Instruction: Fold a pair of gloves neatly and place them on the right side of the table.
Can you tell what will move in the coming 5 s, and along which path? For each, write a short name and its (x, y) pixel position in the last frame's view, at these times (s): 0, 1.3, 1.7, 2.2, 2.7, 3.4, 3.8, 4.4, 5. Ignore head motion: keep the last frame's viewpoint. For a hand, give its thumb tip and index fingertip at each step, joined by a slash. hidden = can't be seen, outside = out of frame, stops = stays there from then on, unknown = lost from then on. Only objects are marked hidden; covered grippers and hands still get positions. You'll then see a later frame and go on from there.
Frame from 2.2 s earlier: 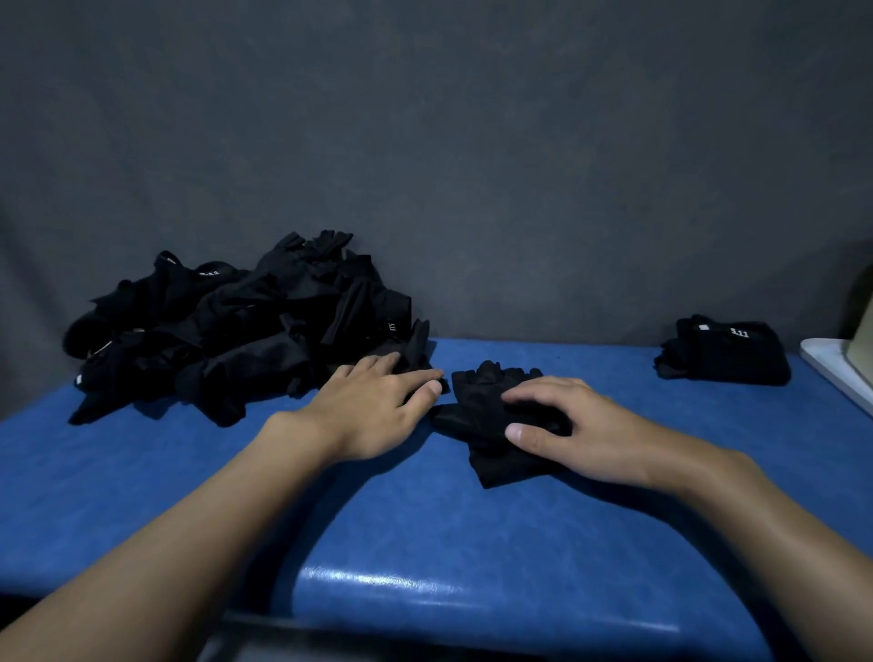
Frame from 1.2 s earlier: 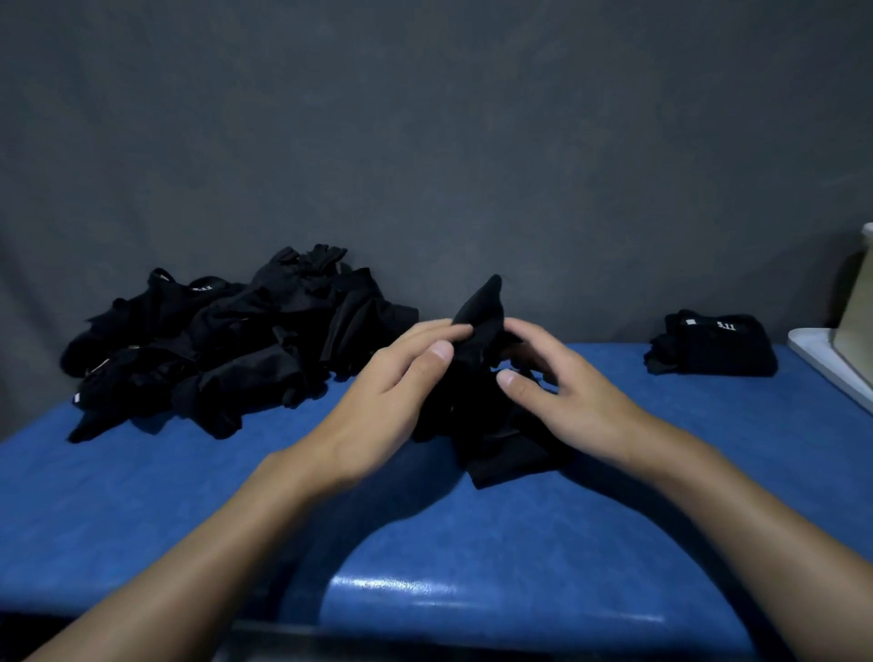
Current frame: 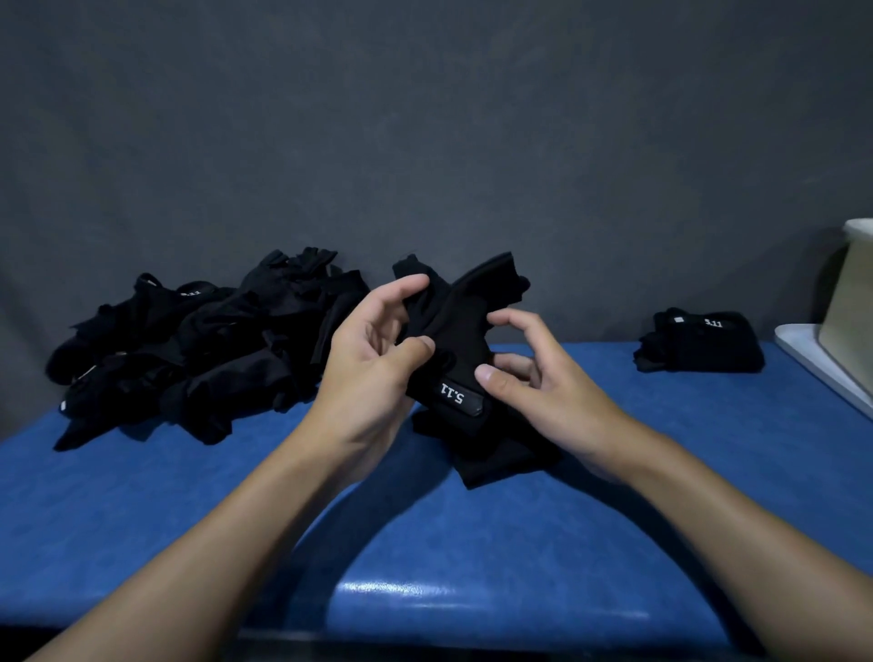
black fingerless glove: (457, 334) (487, 410) (495, 409) (488, 402) (489, 403) (490, 405) (491, 409) (488, 415) (483, 413)
left hand: (427, 346)/(434, 286) (465, 413)/(444, 407) (458, 390)/(461, 372) (460, 395)/(446, 372) (474, 408)/(463, 367) (481, 479)/(481, 425) (479, 461)/(473, 443) (475, 448)/(457, 379) (423, 422)/(430, 379)
right hand: (476, 370)/(480, 320) (501, 403)/(498, 371) (522, 360)/(518, 378) (507, 380)/(505, 371) (510, 397)/(500, 379) (528, 459)/(511, 418) (529, 455)/(528, 434) (514, 439)/(501, 394) (519, 427)/(498, 388)

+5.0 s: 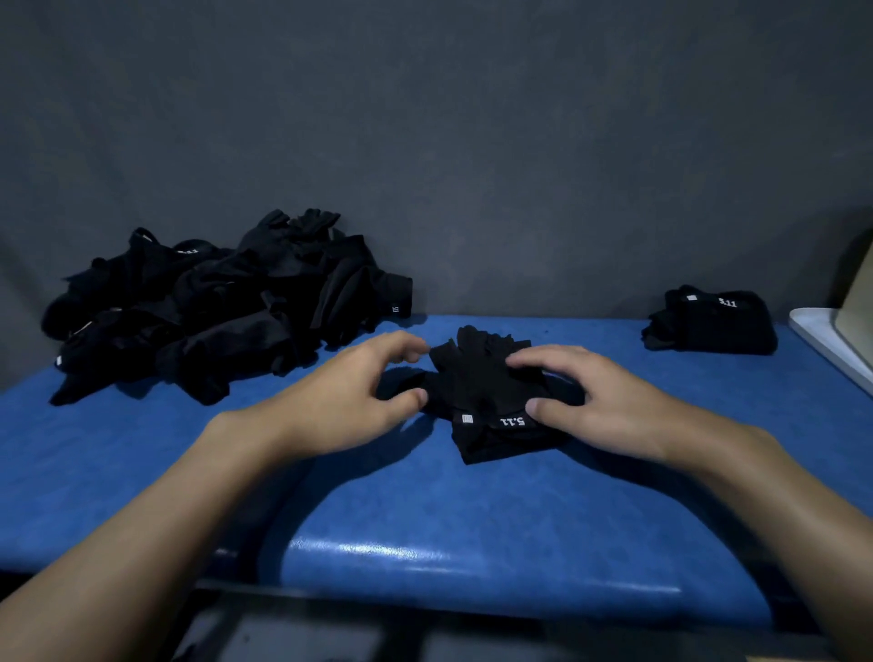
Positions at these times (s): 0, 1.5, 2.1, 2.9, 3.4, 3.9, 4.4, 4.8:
black fingerless glove: (505, 446) (505, 446) (505, 446) (505, 446) (505, 446) (510, 440) (516, 418) (527, 389)
black fingerless glove: (486, 384) (493, 380) (498, 380) (494, 388) (496, 385) (498, 385) (507, 387) (519, 388)
left hand: (424, 390)/(433, 348) (426, 410)/(427, 408) (434, 390)/(433, 367) (490, 417)/(480, 359) (490, 420)/(485, 360) (483, 455)/(486, 384) (486, 439)/(496, 387) (486, 379)/(474, 383)
right hand: (522, 400)/(502, 360) (550, 430)/(559, 427) (548, 425)/(556, 394) (512, 415)/(498, 366) (509, 414)/(498, 365) (539, 454)/(505, 393) (538, 403)/(526, 407) (535, 412)/(530, 364)

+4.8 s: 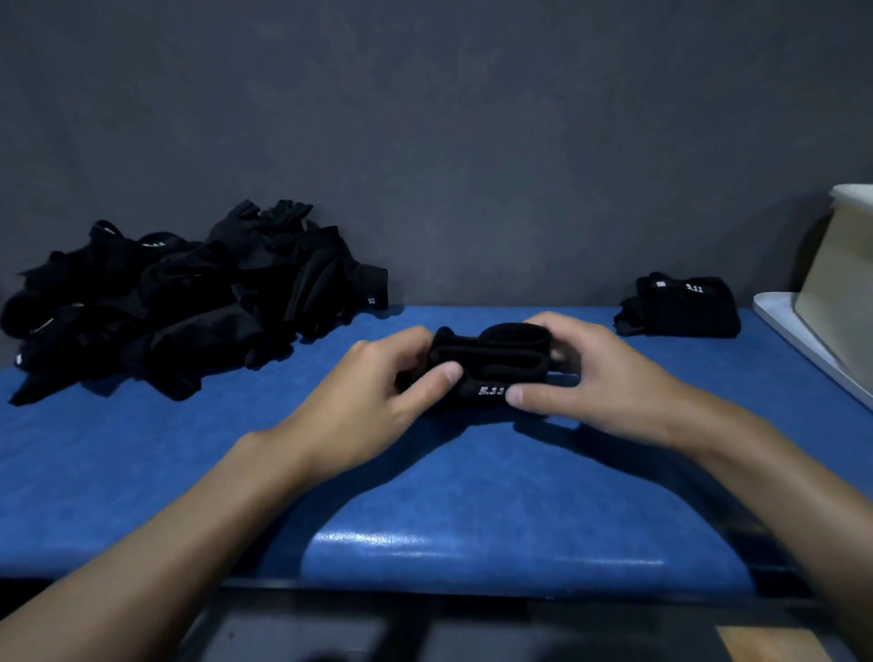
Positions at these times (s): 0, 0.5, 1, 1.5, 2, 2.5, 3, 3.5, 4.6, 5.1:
black fingerless glove: (491, 371) (484, 380) (479, 385) (487, 388) (507, 392) (655, 388) (686, 370) (685, 369) (677, 363) (735, 363)
black fingerless glove: (491, 374) (485, 369) (479, 375) (488, 381) (503, 385) (644, 384) (674, 367) (677, 365) (676, 357) (734, 355)
left hand: (457, 365)/(447, 370) (463, 363)/(455, 331) (460, 364)/(462, 338) (471, 385)/(459, 350) (495, 394)/(478, 360) (669, 380)/(646, 351) (730, 367)/(703, 331) (738, 366)/(701, 327) (737, 361)/(704, 315) (606, 328)/(576, 312)
right hand: (507, 397)/(502, 350) (503, 363)/(505, 314) (489, 350)/(488, 329) (491, 392)/(483, 357) (527, 400)/(512, 359) (689, 394)/(684, 350) (728, 376)/(736, 345) (732, 373)/(746, 331) (737, 358)/(759, 313) (627, 341)/(635, 299)

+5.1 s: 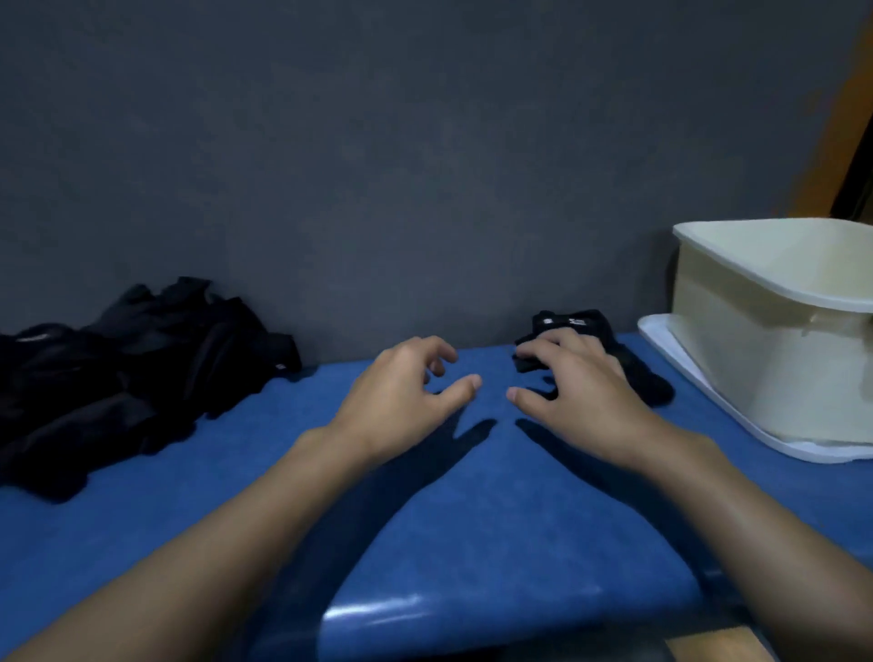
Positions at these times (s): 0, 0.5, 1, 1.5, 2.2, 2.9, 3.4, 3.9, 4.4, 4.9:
black fingerless glove: (270, 355) (270, 355) (261, 362) (300, 421) (305, 451) (315, 491) (312, 491) (313, 484) (303, 489) (293, 493)
black fingerless glove: (225, 358) (225, 358) (210, 345) (271, 355) (298, 372) stops
left hand: (479, 376)/(459, 360) (132, 412)/(136, 393) (159, 414)/(179, 393) (250, 411)/(259, 375) (270, 453)/(272, 432) (309, 486)/(312, 421) (309, 498)/(306, 424) (312, 514)/(309, 430) (284, 527)/(295, 439) (285, 483)/(304, 422)
right hand: (504, 384)/(512, 342) (247, 399)/(250, 371) (265, 381)/(267, 353) (352, 471)/(330, 453) (332, 434)/(336, 432) (322, 469)/(318, 435) (320, 488)/(319, 409) (327, 501)/(318, 417) (337, 520)/(335, 418) (328, 503)/(330, 424)

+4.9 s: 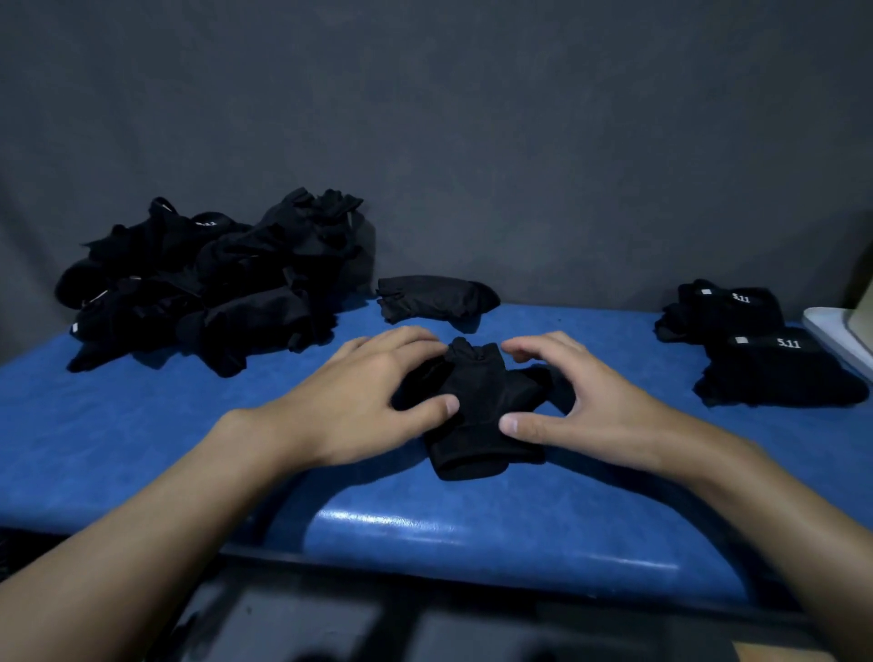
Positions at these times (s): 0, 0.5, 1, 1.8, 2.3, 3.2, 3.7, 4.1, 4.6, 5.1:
black fingerless glove: (435, 299) (435, 299) (435, 299) (435, 299) (451, 297) (500, 284) (484, 347) (494, 360) (491, 357) (486, 380)
left hand: (457, 399)/(454, 347) (498, 426)/(485, 353) (487, 398)/(476, 344) (438, 342)/(431, 317) (439, 324)/(438, 323) (480, 278)/(488, 235) (442, 280)/(435, 253) (500, 381)/(480, 355) (468, 369)/(469, 371) (465, 416)/(467, 407)
right hand: (502, 428)/(493, 352) (514, 456)/(524, 454) (517, 393)/(519, 363) (477, 333)/(468, 326) (491, 288)/(471, 281) (528, 284)/(537, 249) (508, 327)/(519, 297) (515, 342)/(522, 331) (514, 337)/(509, 332) (511, 388)/(517, 380)

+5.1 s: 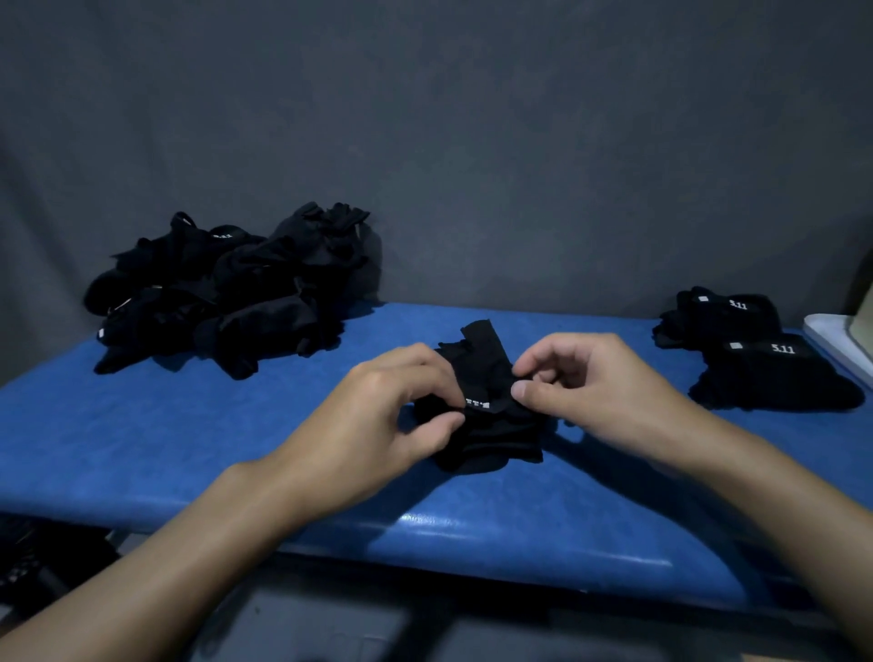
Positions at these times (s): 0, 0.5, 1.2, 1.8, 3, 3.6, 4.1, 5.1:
black fingerless glove: (487, 448) (487, 448) (487, 448) (487, 448) (487, 448) (492, 451) (492, 431) (480, 403)
left hand: (461, 416)/(464, 407) (478, 412)/(484, 372) (486, 443)/(500, 382) (462, 419)/(458, 368) (467, 458)/(490, 404) (465, 479)/(484, 390) (468, 427)/(476, 405) (456, 369)/(456, 372)
right hand: (506, 390)/(512, 382) (547, 368)/(541, 361) (561, 370)/(547, 358) (488, 394)/(484, 353) (535, 453)/(519, 419) (530, 460)/(515, 423) (523, 451)/(513, 416) (514, 387)/(515, 328)

